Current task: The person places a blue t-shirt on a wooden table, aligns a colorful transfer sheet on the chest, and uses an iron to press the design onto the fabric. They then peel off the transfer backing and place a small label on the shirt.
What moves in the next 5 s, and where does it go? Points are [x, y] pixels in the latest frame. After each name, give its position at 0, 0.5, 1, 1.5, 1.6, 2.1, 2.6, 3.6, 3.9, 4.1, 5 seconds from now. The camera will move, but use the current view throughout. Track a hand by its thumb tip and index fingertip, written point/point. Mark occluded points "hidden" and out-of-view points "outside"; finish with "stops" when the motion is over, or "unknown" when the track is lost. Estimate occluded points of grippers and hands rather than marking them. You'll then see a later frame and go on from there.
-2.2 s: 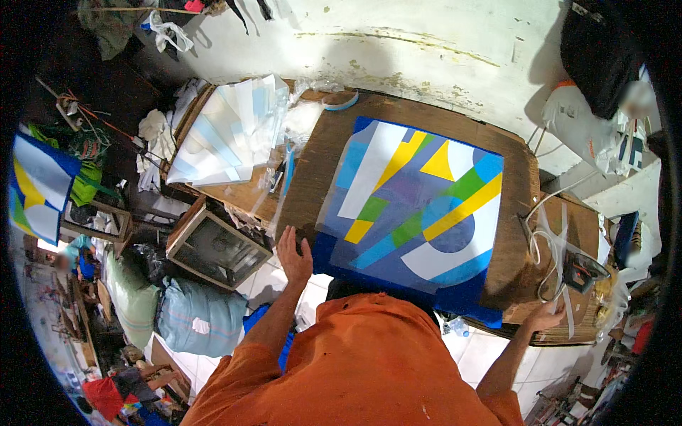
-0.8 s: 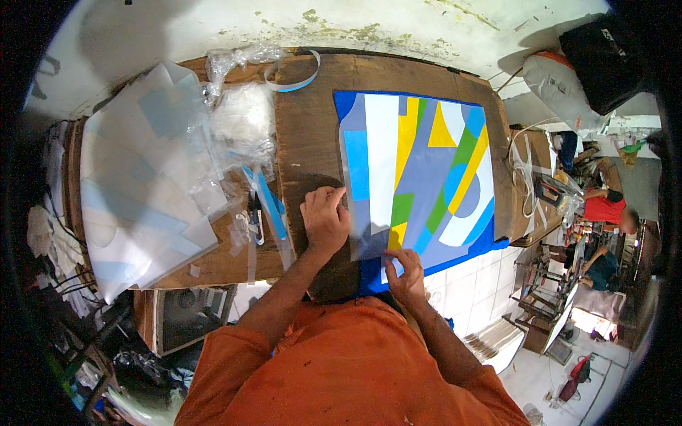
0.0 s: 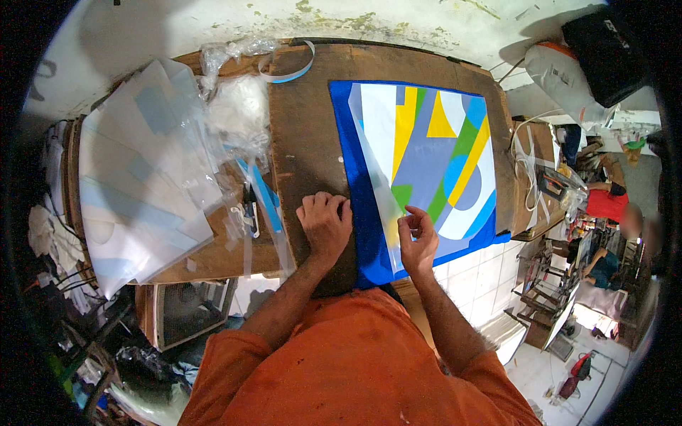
left hand: [347, 203]/[342, 200] [346, 191]/[341, 191] [340, 193]/[332, 185] [334, 196]/[328, 184] [333, 196]/[328, 184] [338, 194]/[333, 183] [343, 178]/[336, 175] [332, 177]/[327, 177] [331, 177]/[325, 177] [334, 196]/[324, 190] [374, 226]/[363, 207]
right hand: [401, 220]/[406, 209] [393, 217]/[398, 204] [375, 219]/[376, 207] [354, 216]/[354, 171] [353, 215]/[353, 171] [353, 216]/[348, 170] [359, 210]/[356, 162] [356, 202]/[341, 170] [355, 202]/[341, 179] [358, 203]/[343, 180] [362, 202]/[350, 177]

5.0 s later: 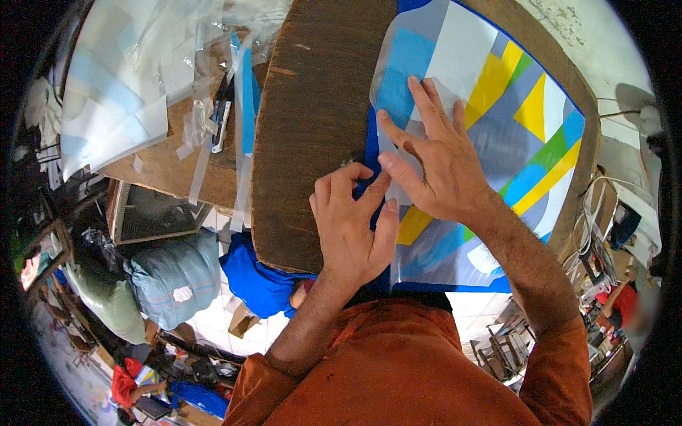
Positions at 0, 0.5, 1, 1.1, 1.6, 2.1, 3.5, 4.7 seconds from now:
colorful geometric transfer sheet: [488, 160] [492, 154] [490, 149] [489, 149] [487, 148] [490, 145] [491, 128] [495, 135]
left hand: [390, 207]/[387, 171] [372, 156]/[363, 152] [357, 155]/[352, 150] [357, 156]/[351, 151] [357, 155]/[351, 148] [371, 175]/[376, 146] [386, 134]/[396, 97] [380, 72]/[374, 62]
right hand: [389, 162]/[387, 118] [397, 162]/[386, 121] [387, 167]/[382, 117] [385, 169]/[381, 117] [382, 168]/[378, 115] [393, 148]/[390, 94] [394, 131]/[408, 59] [387, 128]/[399, 55]

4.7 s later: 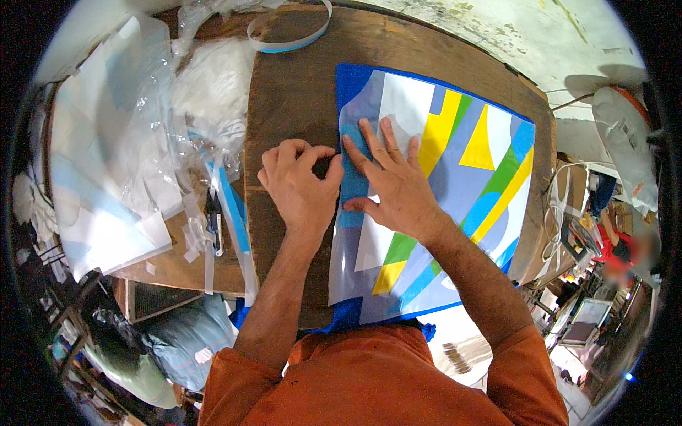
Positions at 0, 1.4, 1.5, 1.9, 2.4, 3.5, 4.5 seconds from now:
left hand: [335, 160]/[328, 153] [332, 201]/[322, 183] [334, 210]/[322, 191] [339, 212]/[324, 192] [342, 230]/[315, 203] [362, 257]/[363, 241] [337, 221]/[329, 219]
right hand: [351, 205]/[348, 140] [353, 202]/[343, 132] [354, 202]/[343, 133] [356, 201]/[344, 132] [357, 203]/[344, 130] [362, 204]/[345, 124] [363, 207]/[344, 123]

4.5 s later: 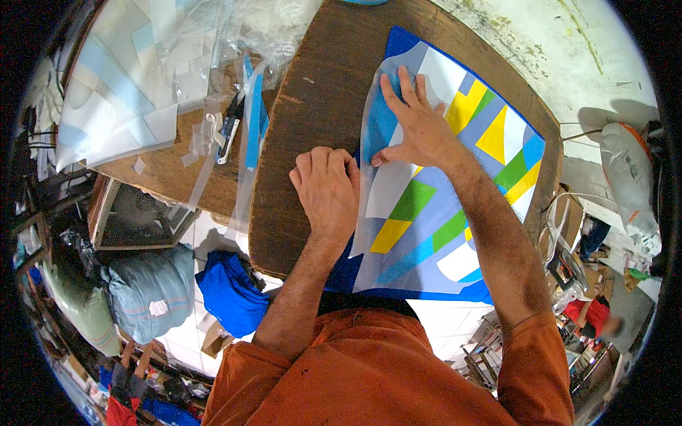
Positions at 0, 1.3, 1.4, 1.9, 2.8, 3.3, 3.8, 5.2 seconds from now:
corded clothes iron: [564, 273] [564, 273] [564, 273] [564, 273] [564, 273] [564, 273] [564, 273] [393, 146]
left hand: [352, 164]/[346, 158] [349, 178]/[351, 156] [350, 180]/[352, 157] [347, 189]/[350, 166] [346, 203]/[349, 171] [342, 194]/[344, 160] [310, 169]/[320, 141] [350, 188]/[351, 154]
right hand: [377, 165]/[383, 79] [362, 154]/[384, 79] [364, 155]/[385, 80] [363, 143]/[391, 77] [363, 128]/[382, 72] [451, 139]/[467, 113] [545, 273]/[545, 286] [393, 120]/[406, 106]

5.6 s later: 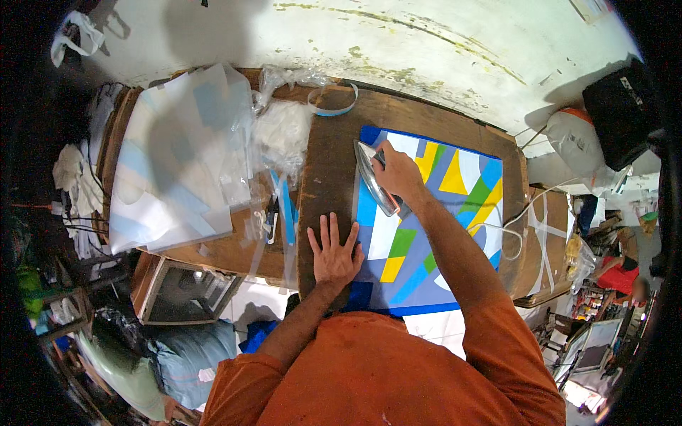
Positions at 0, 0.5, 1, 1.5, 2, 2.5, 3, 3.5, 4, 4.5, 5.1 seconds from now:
corded clothes iron: [378, 179] [385, 198] [386, 190] [385, 192] [385, 194] [384, 205] [382, 225] [377, 191] [377, 219] [375, 228] [376, 229]
right hand: [374, 162]/[382, 151] [382, 178]/[393, 169] [380, 165]/[394, 158] [380, 169]/[394, 162] [378, 170]/[395, 163] [378, 180]/[393, 175] [377, 208]/[387, 198] [372, 172]/[384, 161] [371, 204]/[381, 191] [370, 214]/[380, 202] [370, 214]/[380, 201]

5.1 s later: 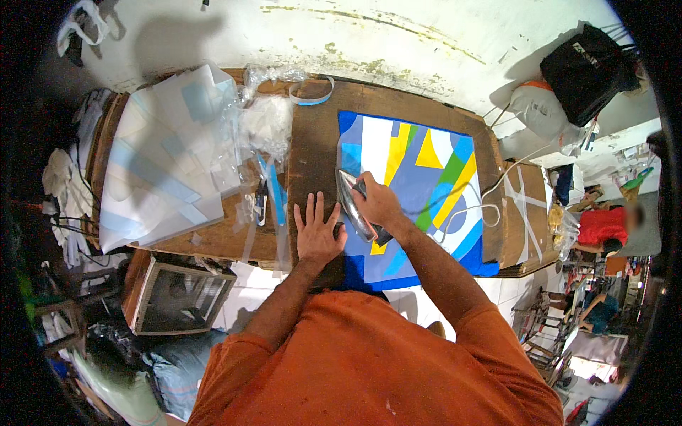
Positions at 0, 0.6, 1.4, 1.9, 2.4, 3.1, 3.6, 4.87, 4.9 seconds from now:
corded clothes iron: [360, 208] [365, 220] [360, 212] [361, 192] [360, 181] [355, 171] [357, 190] [408, 238] [419, 234]
left hand: [343, 227]/[337, 204] [339, 225]/[338, 204] [334, 227]/[336, 205] [333, 228]/[336, 207] [333, 228]/[335, 208] [333, 229]/[335, 208] [335, 227]/[336, 208] [310, 213]/[313, 196] [311, 210]/[311, 193]
right hand: [354, 191]/[361, 178] [366, 207]/[368, 198] [360, 193]/[364, 184] [359, 171]/[368, 166] [357, 159]/[367, 156] [352, 150]/[363, 146] [356, 166]/[368, 161] [411, 245]/[422, 237] [427, 242]/[436, 236]

